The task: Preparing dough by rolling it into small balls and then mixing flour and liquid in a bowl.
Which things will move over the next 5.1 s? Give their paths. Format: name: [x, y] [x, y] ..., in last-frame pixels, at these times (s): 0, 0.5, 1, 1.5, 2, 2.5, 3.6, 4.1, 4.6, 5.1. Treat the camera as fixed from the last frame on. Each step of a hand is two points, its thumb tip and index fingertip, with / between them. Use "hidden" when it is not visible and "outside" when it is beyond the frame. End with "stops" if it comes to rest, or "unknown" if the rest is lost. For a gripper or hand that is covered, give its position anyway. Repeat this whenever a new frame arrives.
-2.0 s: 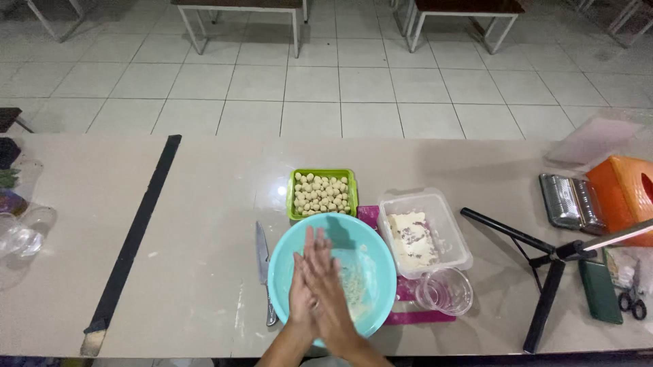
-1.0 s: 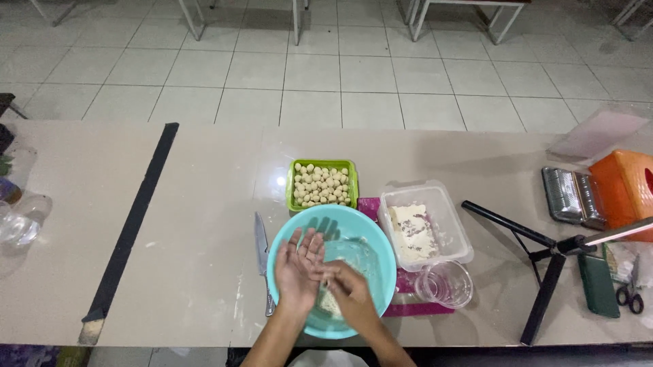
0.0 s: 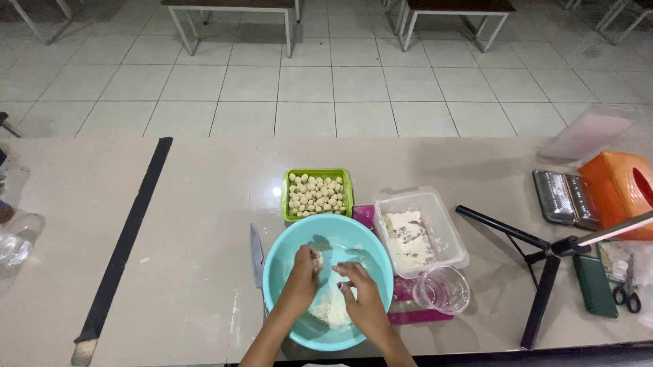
lump of dough: [317, 262] [317, 295] [320, 292] [318, 293] [312, 292] hidden hidden hidden [319, 286] [319, 286]
small dough ball: hidden hidden hidden hidden hidden [341, 274] hidden hidden hidden [330, 287]
left hand: [313, 271]/[316, 257] [317, 293]/[310, 289] [322, 293]/[322, 293] [330, 295]/[333, 286] [323, 294]/[319, 291] [314, 269]/[311, 256] [286, 265]/[305, 241] [306, 262]/[327, 242] [319, 280]/[340, 269] [323, 265]/[340, 251]
right hand: [342, 285]/[334, 266] [327, 307]/[320, 283] [335, 294]/[333, 280] [331, 296]/[334, 292] [326, 297]/[330, 294] [343, 276]/[340, 270] [297, 289]/[308, 251] [324, 275]/[323, 241] [334, 262]/[332, 228] [329, 262]/[328, 232]

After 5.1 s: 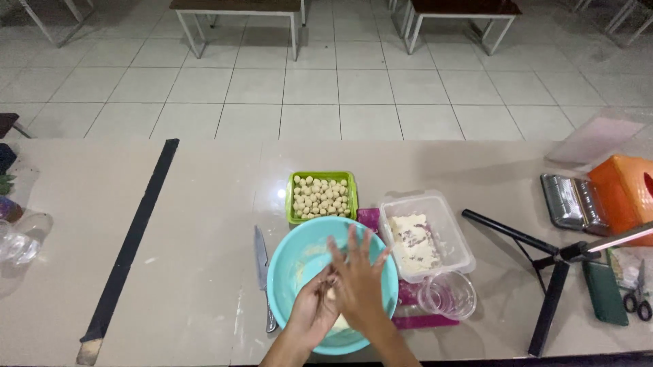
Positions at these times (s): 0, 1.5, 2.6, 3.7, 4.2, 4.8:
small dough ball: [332, 294] [360, 281] hidden hidden hidden hidden
left hand: [325, 271]/[342, 256] [316, 267]/[326, 256] [331, 284]/[346, 259] [303, 289]/[303, 262] unknown
right hand: [331, 268]/[330, 238] [350, 271]/[352, 267] [344, 255]/[342, 228] [302, 321]/[305, 287] [295, 328]/[293, 280] [299, 299]/[311, 273]

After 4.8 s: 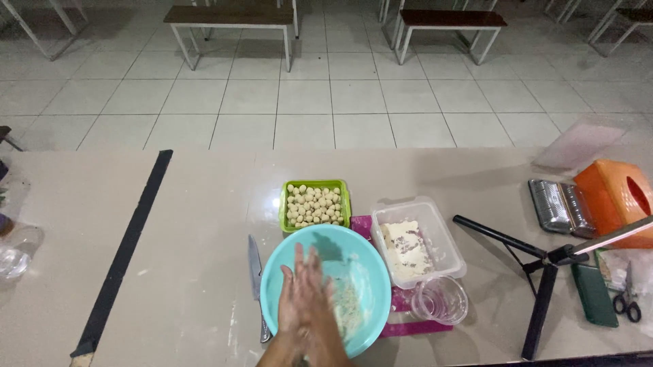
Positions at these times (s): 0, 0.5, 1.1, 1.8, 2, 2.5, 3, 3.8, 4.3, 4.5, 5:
left hand: [324, 307]/[325, 275] [283, 265]/[303, 243] [289, 276]/[313, 255] [307, 277]/[331, 255] [291, 272]/[311, 251] [297, 257]/[321, 240] [297, 243]/[321, 226] [301, 234]/[321, 219] [330, 256]/[342, 251] [329, 258]/[337, 253] [328, 261]/[332, 258]
right hand: [296, 307]/[307, 281] [295, 311]/[299, 274] [303, 306]/[303, 279] [313, 289]/[322, 259] [297, 311]/[305, 280] [323, 305]/[322, 282] [314, 287]/[302, 261] [338, 270]/[335, 255] [343, 269]/[343, 256] stops

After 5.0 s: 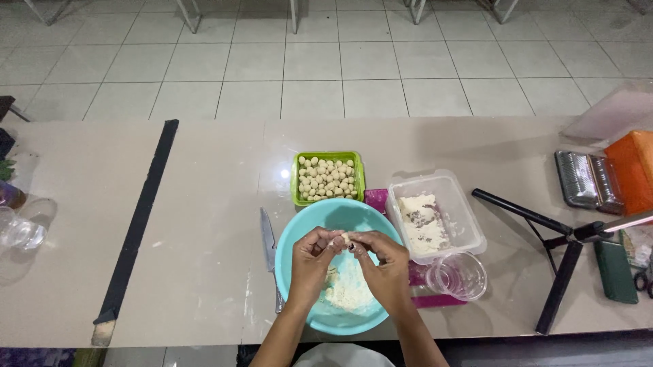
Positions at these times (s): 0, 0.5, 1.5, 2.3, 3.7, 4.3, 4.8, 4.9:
small dough ball: [346, 239] [349, 239] [330, 261] hidden hidden hidden hidden hidden
left hand: [340, 238]/[344, 236] [345, 245]/[345, 239] [316, 227]/[337, 221] [329, 264]/[349, 242] [356, 257]/[348, 228] [304, 255]/[334, 235] [307, 265]/[340, 254] [308, 260]/[322, 249]
right hand: [354, 247]/[353, 236] [359, 246]/[355, 238] [339, 265]/[337, 258] [330, 260]/[335, 224] [318, 269]/[314, 230] [309, 261]/[302, 233] [299, 263]/[290, 232] [282, 279]/[273, 246]

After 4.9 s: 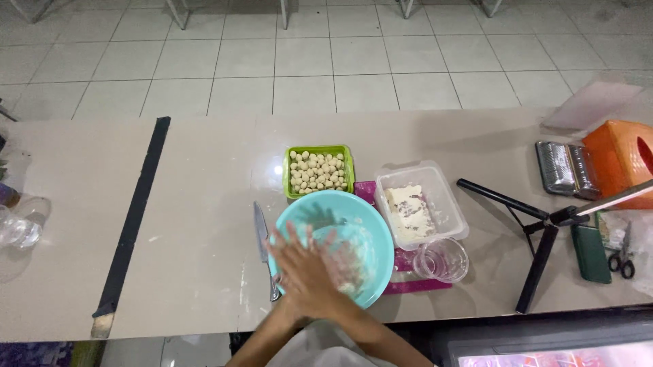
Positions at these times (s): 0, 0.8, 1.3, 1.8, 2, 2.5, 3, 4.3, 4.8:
lump of dough: hidden hidden hidden [334, 268] [329, 254] [333, 260] [327, 256] hidden hidden
left hand: [303, 251]/[317, 240] [292, 232]/[310, 225] [326, 285]/[327, 263] [336, 272]/[332, 259] [332, 259]/[328, 251] [336, 263]/[336, 250] [336, 261]/[338, 253] [316, 232]/[333, 231] [313, 240]/[329, 225]
right hand: [278, 269]/[269, 237] [325, 255]/[321, 252] [347, 192]/[344, 174] [356, 272]/[346, 259] [353, 265]/[343, 246] [343, 270]/[336, 254] [342, 268]/[340, 259] [330, 272]/[327, 259] [327, 276]/[315, 247]

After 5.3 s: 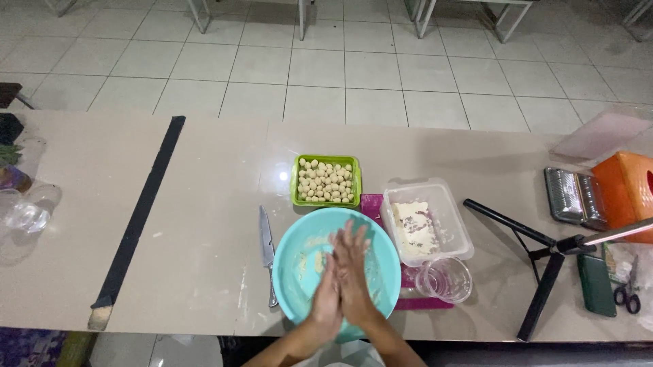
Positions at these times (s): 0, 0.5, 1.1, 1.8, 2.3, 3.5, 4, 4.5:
small dough ball: hidden hidden [331, 261] [339, 266] [345, 269] [349, 250] [351, 253] [351, 256]
left hand: [325, 254]/[341, 243] [327, 245]/[340, 232] [321, 227]/[352, 215] [321, 239]/[328, 210] [329, 236]/[357, 225] [343, 253]/[349, 239] [343, 254]/[350, 245] [343, 255]/[348, 248]
right hand: [333, 260]/[338, 226] [337, 256]/[349, 222] [361, 223]/[361, 193] [333, 256]/[330, 212] [356, 234]/[350, 199] [353, 261]/[354, 247] [363, 255]/[360, 249] [360, 260]/[359, 256]

